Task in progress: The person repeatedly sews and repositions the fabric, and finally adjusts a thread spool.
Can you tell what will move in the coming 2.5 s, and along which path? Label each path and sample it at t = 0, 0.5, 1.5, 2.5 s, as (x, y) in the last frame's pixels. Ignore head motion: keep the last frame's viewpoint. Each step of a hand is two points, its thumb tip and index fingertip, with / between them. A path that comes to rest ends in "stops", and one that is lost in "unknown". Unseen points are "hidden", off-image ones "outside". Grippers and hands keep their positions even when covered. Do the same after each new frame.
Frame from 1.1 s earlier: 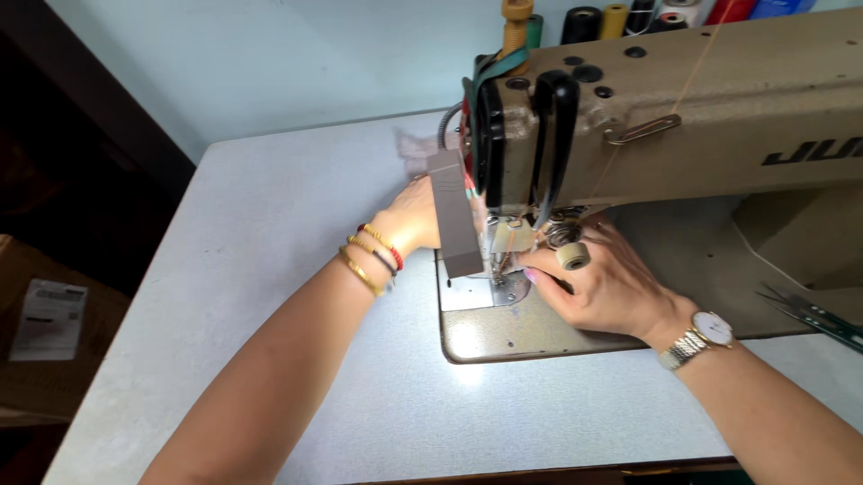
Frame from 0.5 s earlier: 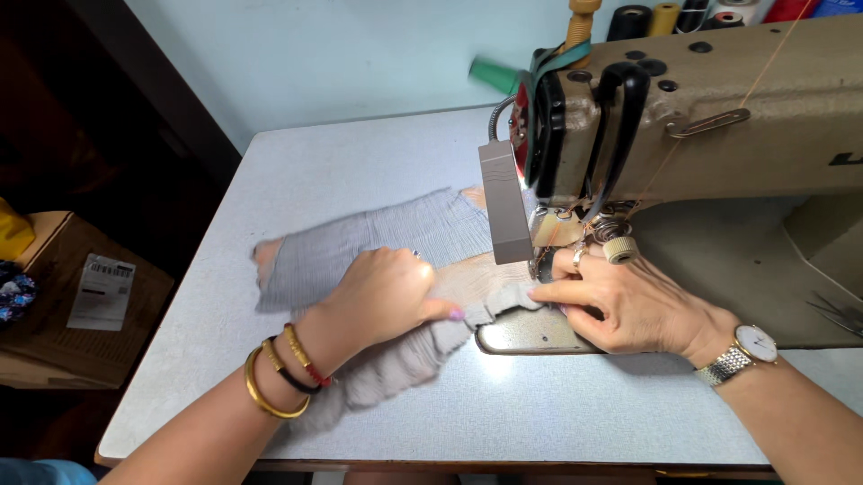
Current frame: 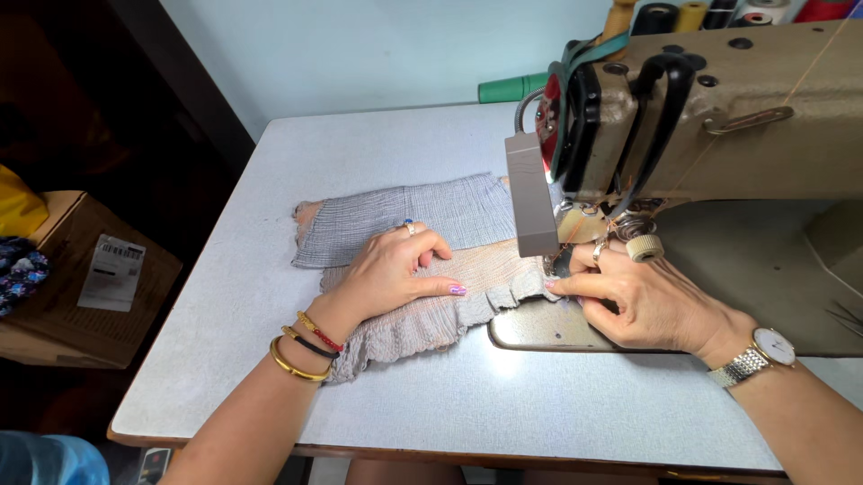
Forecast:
grey and peach pleated fabric: (418, 276) (405, 323) (474, 317) (486, 292)
left hand: (459, 292)/(443, 264) (465, 327)/(436, 304) (506, 119)/(497, 121) (517, 68)/(492, 89)
right hand: (589, 292)/(551, 289) (588, 289)/(568, 296) (588, 276)/(567, 282) (588, 274)/(556, 273)

